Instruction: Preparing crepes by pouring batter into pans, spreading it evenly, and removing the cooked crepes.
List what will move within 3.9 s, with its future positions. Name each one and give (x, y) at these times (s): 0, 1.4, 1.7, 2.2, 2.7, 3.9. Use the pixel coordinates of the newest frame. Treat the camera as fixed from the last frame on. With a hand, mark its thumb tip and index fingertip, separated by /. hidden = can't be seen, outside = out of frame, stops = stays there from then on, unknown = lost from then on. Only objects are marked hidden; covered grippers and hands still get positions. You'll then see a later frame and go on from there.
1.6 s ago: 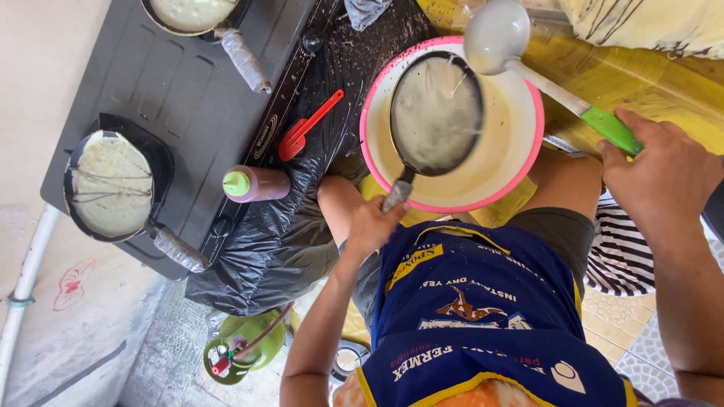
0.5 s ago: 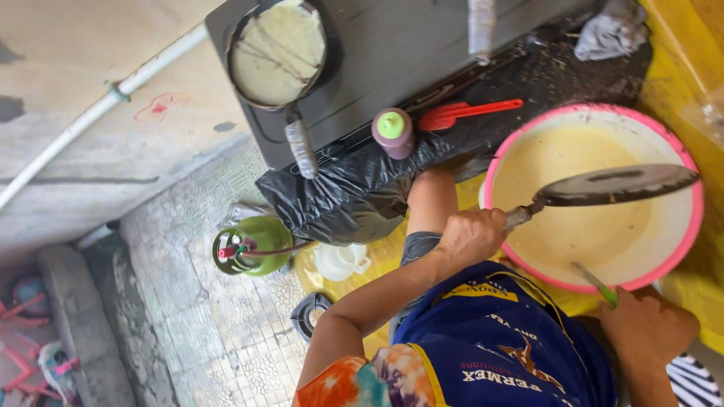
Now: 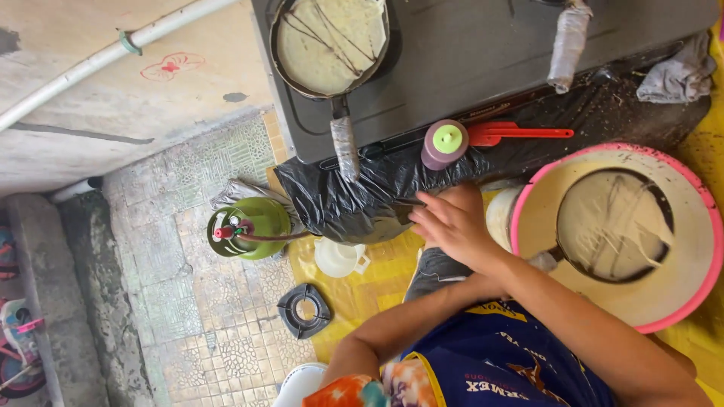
black crepe pan with wrapped handle: (613, 225) (339, 49) (362, 44) (391, 44) (414, 32) (414, 32)
black crepe pan with wrapped handle: (330, 41) outside outside outside outside (361, 104)
left hand: (508, 244)/(501, 236) (331, 147)/(368, 144) (407, 222)/(435, 267) (377, 139)/(377, 144) (440, 186)/(415, 174) (419, 264)/(412, 267)
right hand: (424, 215)/(422, 188) outside outside unknown

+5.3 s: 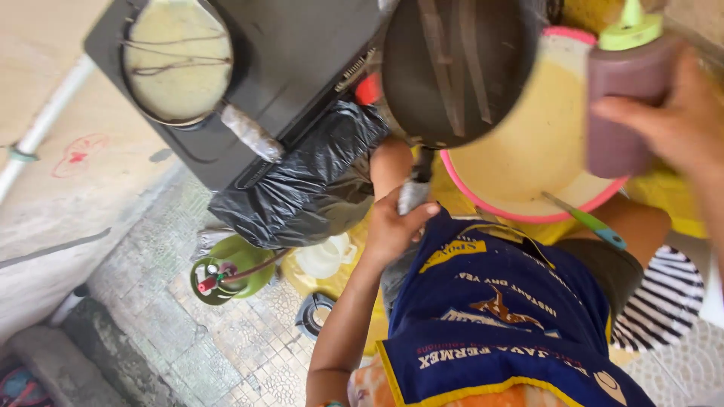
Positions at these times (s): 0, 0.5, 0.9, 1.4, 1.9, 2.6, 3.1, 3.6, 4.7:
black crepe pan with wrapped handle: (457, 62) (215, 76) (499, 109) (517, 93) (553, 96) (536, 63) (610, 101) (646, 102) (591, 71)
ladle with green handle: (572, 211) (572, 211) (567, 202) (625, 167) (607, 144) (638, 98) (629, 122) (650, 120) (600, 176)
chocolate squeeze bottle with green cap: (628, 102) (435, 113) (333, 119) stops
left hand: (433, 208)/(427, 201) (351, 235)/(333, 228) (456, 207)/(443, 220) (449, 181)/(428, 187) (469, 158)/(464, 176) (469, 179)/(478, 188) (508, 148)/(502, 174) (516, 186)/(500, 196) (470, 176)/(449, 173)
right hand: (605, 112)/(644, 56) (328, 156)/(331, 118) (604, 215)/(612, 224) (679, 214)/(694, 202) (678, 216)/(684, 178) (699, 185)/(723, 137) (681, 201)/(697, 171) (673, 196)/(692, 175) (623, 226)/(634, 200)

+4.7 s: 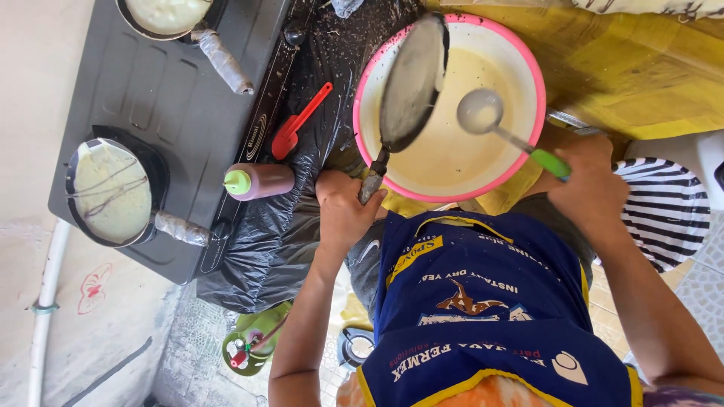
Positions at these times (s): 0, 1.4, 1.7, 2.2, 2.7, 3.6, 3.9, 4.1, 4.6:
black crepe pan with wrapped handle: (413, 83) (399, 92) (361, 145) outside outside outside stops
black crepe pan with wrapped handle: (167, 11) (167, 11) outside outside outside outside outside outside (124, 239)
ladle with green handle: (518, 141) (501, 178) stops
chocolate squeeze bottle with green cap: (260, 181) (260, 181) (260, 181) (260, 181) (260, 181) (260, 181) (260, 181) (260, 181) (268, 195)
left hand: (382, 193)/(365, 196) (397, 193)/(382, 200) (383, 206)/(385, 223) (218, 51)/(240, 62) (176, 44)/(229, 44) (363, 171)/(376, 185) (411, 170)/(408, 174) (417, 157)/(399, 128) (275, 302)/(273, 299)
right hand: (558, 181)/(560, 152) (305, 120)/(306, 92) (202, 51)/(218, 75) outside (575, 49)/(560, 18) outside unknown

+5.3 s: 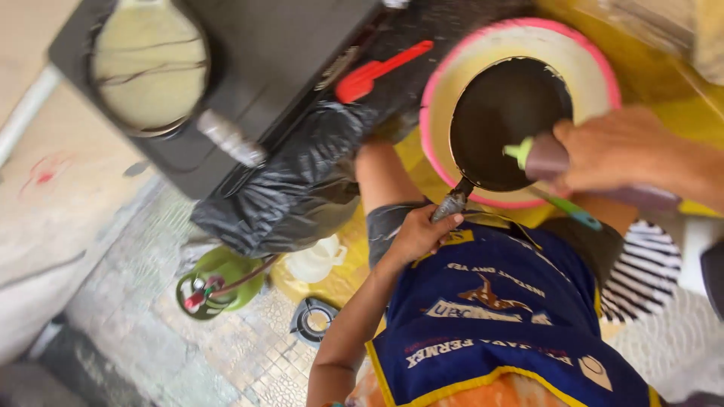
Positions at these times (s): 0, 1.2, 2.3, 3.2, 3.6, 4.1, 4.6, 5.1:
black crepe pan with wrapped handle: (510, 124) (137, 21) (531, 96) (509, 79) (554, 46) (593, 118) (628, 97) (579, 81)
ladle with green handle: (554, 201) (554, 201) (623, 164) (628, 77) (619, 117) (617, 124) (683, 106) (586, 180)
chocolate squeeze bottle with green cap: (583, 167) (343, 107) (332, 102) stops
left hand: (456, 217)/(445, 231) (331, 232)/(328, 226) (451, 167)/(426, 171) (436, 166)/(445, 184) (484, 157)/(487, 175) (512, 167)/(489, 190) (508, 190)/(498, 201) (473, 163)/(449, 164)
right hand: (553, 186)/(581, 143) (344, 132)/(350, 81) (680, 207)/(694, 188) (691, 151)/(705, 118) (706, 187)/(714, 161) (668, 186)/(686, 159) outside (624, 215)/(629, 199)

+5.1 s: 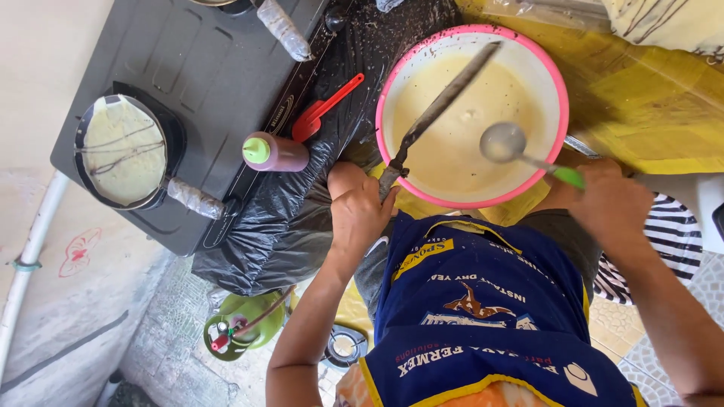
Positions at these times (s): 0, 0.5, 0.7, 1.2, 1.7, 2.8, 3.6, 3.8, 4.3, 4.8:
black crepe pan with wrapped handle: (121, 153) (121, 153) (121, 153) (121, 153) (27, 162) outside (317, 5) (206, 127) (146, 230) (393, 136)
black crepe pan with wrapped handle: (451, 93) (462, 115) (455, 115) (435, 138) (221, 80) (125, 143) stops
ladle with green handle: (539, 164) (512, 183) (509, 183) hidden hidden (515, 172) stops
chocolate squeeze bottle with green cap: (277, 153) (277, 153) (277, 153) (277, 153) (277, 153) (277, 153) (277, 153) (275, 154) (270, 156) (468, 174)
left hand: (396, 184)/(375, 190) (395, 185)/(383, 191) (391, 192)/(377, 196) (399, 219)/(393, 219) (247, 225)/(264, 234) (320, 217)/(351, 220) (457, 178)/(416, 134) (380, 231)/(361, 204) (269, 289)/(265, 289) (384, 237)/(383, 243)
right hand: (584, 192)/(587, 174) (535, 176)/(556, 194) (513, 194)/(533, 181) (204, 218)/(224, 191) (128, 226)/(119, 220) outside (453, 97)/(420, 138) (358, 192)/(346, 216) (264, 185)/(263, 132) (436, 194)/(455, 146)

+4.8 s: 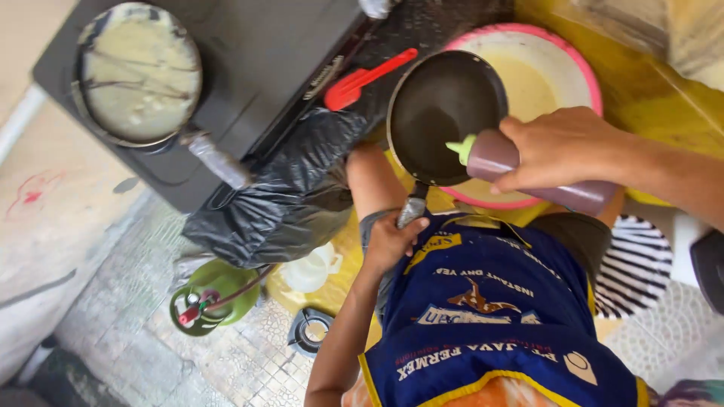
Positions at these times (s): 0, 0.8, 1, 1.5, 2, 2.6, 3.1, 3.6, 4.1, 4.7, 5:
black crepe pan with wrapped handle: (447, 118) (511, 98) (348, 55) (285, 61) (483, 94) (471, 92) (503, 77) (492, 64) (496, 64) (557, 98) (567, 115)
ladle with green handle: (538, 180) (538, 180) (538, 180) (538, 180) (560, 152) (580, 121) (615, 141) (616, 86) (619, 78) (628, 110) (606, 130)
chocolate squeeze bottle with green cap: (532, 170) (640, 152) (509, 99) (410, 107) (323, 113) stops
left hand: (422, 221)/(414, 227) (457, 211)/(451, 216) (390, 205)/(379, 202) (364, 210)/(343, 227) (441, 189)/(426, 203) (433, 184)/(422, 196) (447, 151)/(422, 159) (445, 133)/(438, 153) (461, 182)/(462, 185) (495, 143)/(483, 164) (496, 182)/(480, 193)
right hand: (500, 184)/(524, 138) (605, 161)/(638, 119) (492, 129)/(505, 62) (360, 153)/(356, 111) (587, 166)/(590, 169) (618, 139)/(619, 140) (680, 185)/(693, 166) (663, 155)/(680, 123) (680, 158)/(699, 120) (678, 180)/(698, 149) (655, 189)/(672, 165)

